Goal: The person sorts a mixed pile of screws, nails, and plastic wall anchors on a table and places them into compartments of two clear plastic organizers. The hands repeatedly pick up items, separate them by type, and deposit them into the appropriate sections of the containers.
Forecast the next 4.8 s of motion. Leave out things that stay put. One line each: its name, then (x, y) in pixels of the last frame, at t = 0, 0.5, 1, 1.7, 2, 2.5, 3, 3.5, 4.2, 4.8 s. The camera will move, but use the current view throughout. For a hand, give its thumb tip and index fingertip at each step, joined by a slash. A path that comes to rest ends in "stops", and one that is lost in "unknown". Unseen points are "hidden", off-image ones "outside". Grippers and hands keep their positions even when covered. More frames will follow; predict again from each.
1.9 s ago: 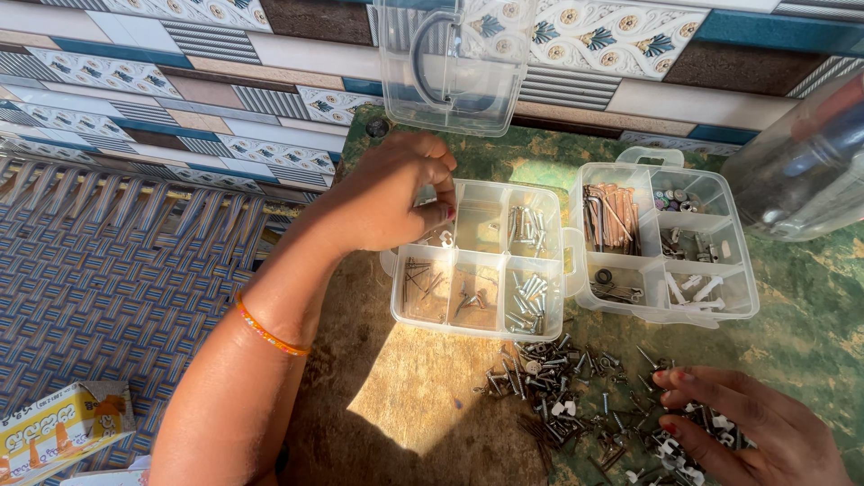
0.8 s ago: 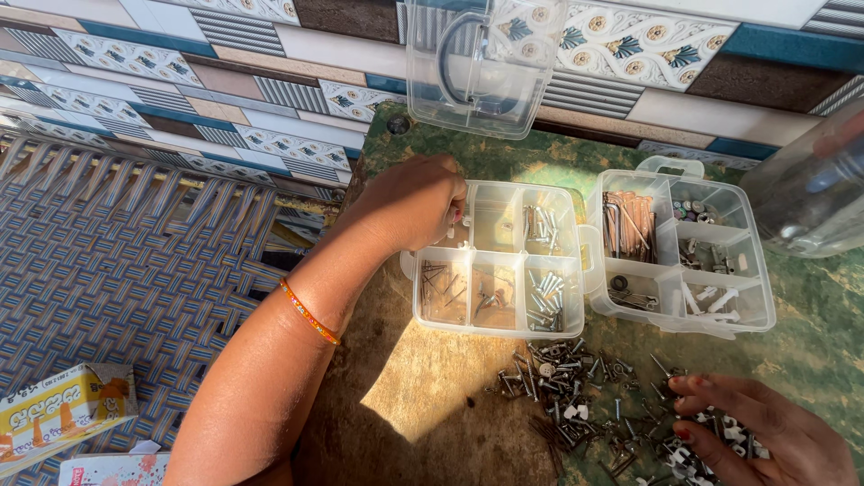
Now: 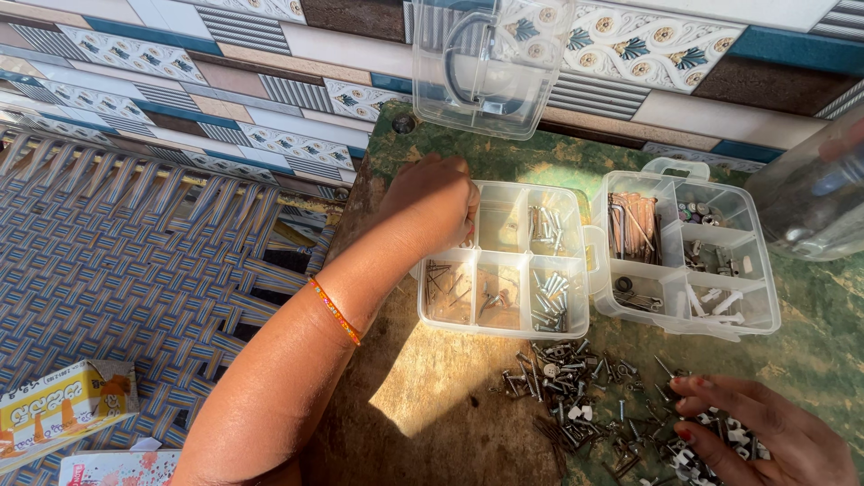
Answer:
left hand: (462, 234)/(461, 223) (463, 226)/(465, 222) (444, 259)/(453, 245) (432, 239)/(437, 226) (435, 223)/(435, 227) (433, 226)/(430, 230) (431, 237)/(434, 240) (435, 238)/(437, 238) (740, 273)/(716, 167) outside
right hand: (685, 431)/(691, 375) (684, 429)/(690, 375) (685, 434)/(691, 379) (686, 431)/(692, 378) (685, 432)/(692, 378) (687, 431)/(694, 380) (688, 436)/(693, 382) (688, 431)/(695, 380) (638, 371)/(638, 341) (706, 348)/(683, 300)

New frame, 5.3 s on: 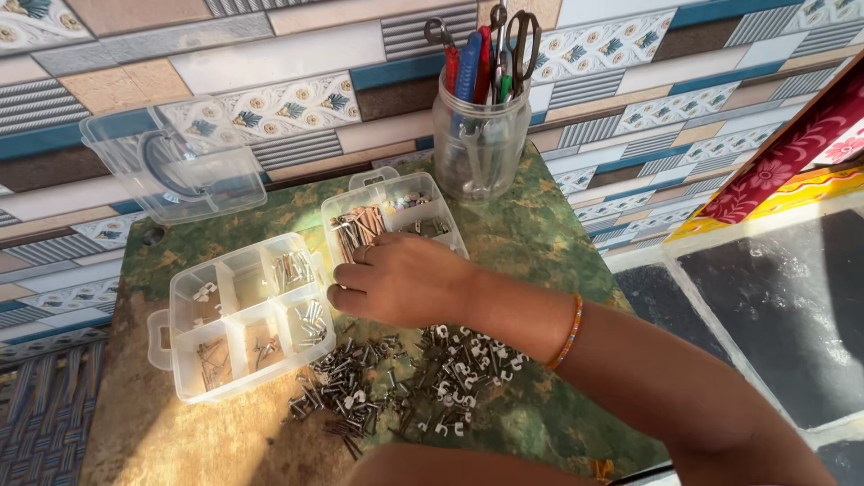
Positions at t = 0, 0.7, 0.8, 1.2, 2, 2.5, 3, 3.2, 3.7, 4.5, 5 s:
left hand: (768, 407)/(681, 334) (436, 414)/(437, 360) outside/(487, 443) (474, 453)/(476, 416) (403, 398)/(403, 355) (406, 396)/(398, 339) (407, 391)/(391, 331) (408, 396)/(396, 336) (405, 397)/(398, 339) (402, 404)/(399, 341) (401, 403)/(398, 341)
right hand: (368, 305)/(350, 295) (466, 239)/(453, 228) (466, 253)/(454, 240) (478, 311)/(473, 298) (486, 323)/(489, 311) (473, 280)/(461, 263) (470, 399)/(439, 347) (476, 372)/(453, 349) (459, 403)/(442, 380) (468, 358)/(449, 349) (479, 355)/(459, 345)

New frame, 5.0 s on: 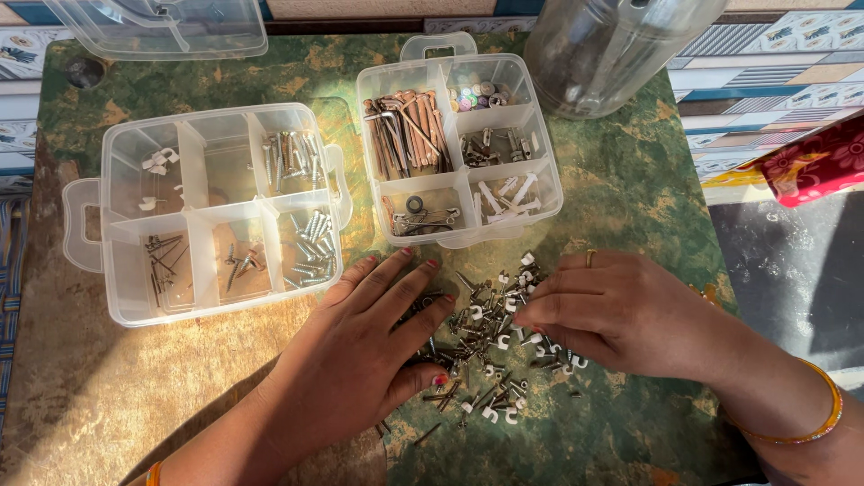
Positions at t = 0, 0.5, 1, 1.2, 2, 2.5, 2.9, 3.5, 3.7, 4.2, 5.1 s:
white plastic cable clip: hidden hidden hidden hidden hidden hidden hidden (117, 177) (114, 189) (108, 220) (108, 220)
left hand: (439, 379)/(447, 300) (455, 383)/(460, 314) outside outside (376, 291)/(397, 236) (373, 291)/(399, 237) (408, 340)/(426, 304) (117, 185)/(101, 162) (201, 209)/(176, 181) (348, 348)/(364, 314) (408, 382)/(417, 347)
right hand: (545, 333)/(526, 317) (558, 294)/(537, 280) (360, 326)/(364, 315) (492, 267)/(459, 238) (458, 382)/(416, 368) (468, 373)/(447, 345) (464, 327)/(462, 309) (466, 327)/(449, 293) (452, 340)/(427, 305) (449, 426)/(432, 390) (448, 357)/(439, 339)

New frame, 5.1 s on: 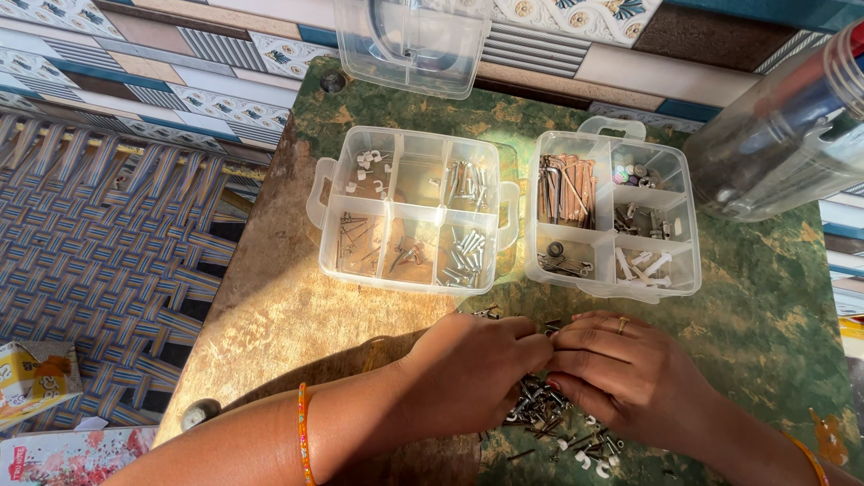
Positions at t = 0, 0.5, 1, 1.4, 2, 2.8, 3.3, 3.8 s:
left hand: (515, 390)/(531, 363) (518, 389)/(502, 379) (492, 312)/(486, 297) (483, 268)/(482, 257) (529, 366)/(549, 344) (529, 371)/(544, 354) (532, 360)/(558, 335) (466, 261)/(462, 256)
right hand: (555, 381)/(554, 362) (557, 373)/(553, 353) (557, 372)/(553, 355) (556, 368)/(549, 351) (547, 373)/(556, 341) (555, 352)/(558, 333) (571, 362)/(558, 332) (589, 345)/(569, 325)

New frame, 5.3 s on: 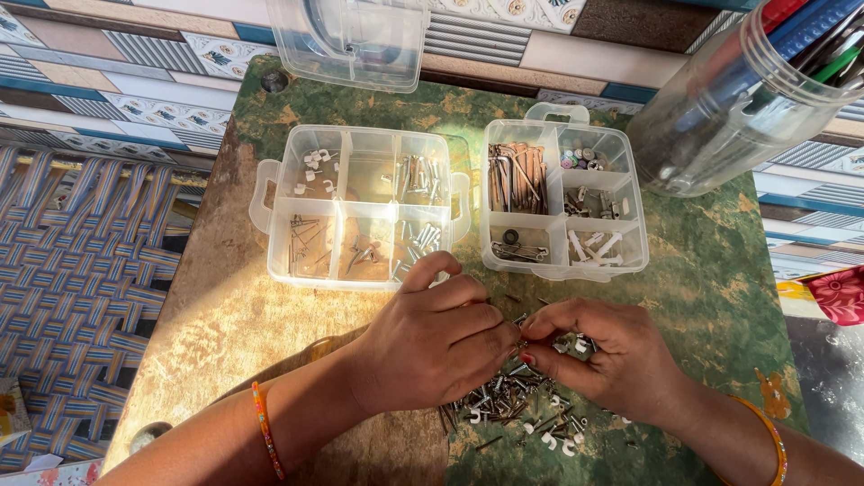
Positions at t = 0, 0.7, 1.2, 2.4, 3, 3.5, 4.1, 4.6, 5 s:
thin dark nail: (521, 346) (523, 345) (524, 344) (525, 341) (528, 341) (533, 337) (368, 221) hidden hidden
left hand: (509, 355)/(508, 338) (516, 357)/(512, 343) (522, 360)/(513, 346) (517, 348)/(508, 343) (516, 351)/(520, 338) (514, 347)/(521, 345) (368, 233)/(349, 230) (388, 248)/(378, 238) (437, 275)/(433, 265)
right hand: (530, 357)/(536, 329) (533, 352)/(534, 334) (532, 350)/(534, 341) (532, 356)/(533, 339) (533, 355)/(545, 336) (541, 351)/(542, 339) (548, 340)/(539, 307) (551, 326)/(544, 306) (578, 302)/(565, 281)

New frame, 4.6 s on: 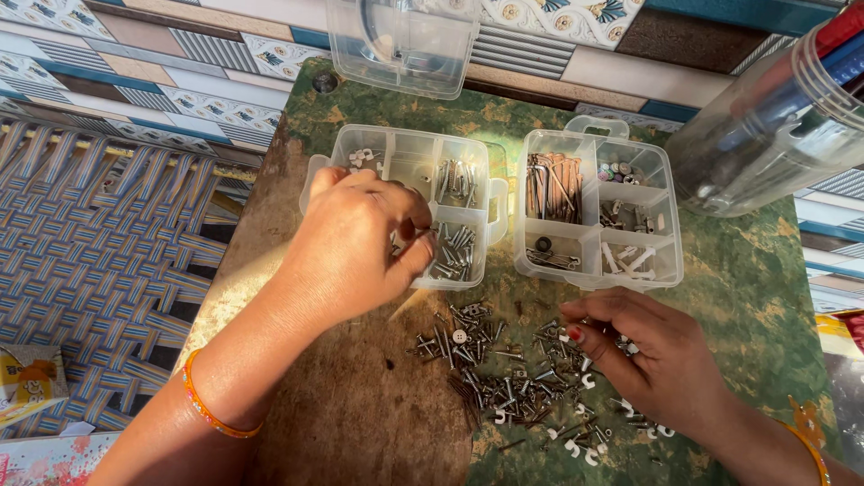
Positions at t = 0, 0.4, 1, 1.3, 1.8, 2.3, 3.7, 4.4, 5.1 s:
small brass screw: hidden hidden (446, 193) (406, 164) (390, 154) (358, 123) (403, 153) hidden hidden
left hand: (425, 245)/(416, 235) (472, 275)/(469, 264) (437, 207)/(432, 199) (394, 184)/(389, 170) (384, 168)/(379, 155) (351, 133)/(360, 135) (399, 164)/(391, 148) (494, 275)/(499, 260) (516, 364)/(532, 348)
right hand: (579, 333)/(573, 313) (608, 311)/(596, 290) (619, 303)/(616, 276) (619, 302)/(615, 276) (616, 304)/(612, 276) (619, 301)/(618, 274) (567, 374)/(556, 361) (589, 332)/(581, 318) (565, 338)/(560, 318)

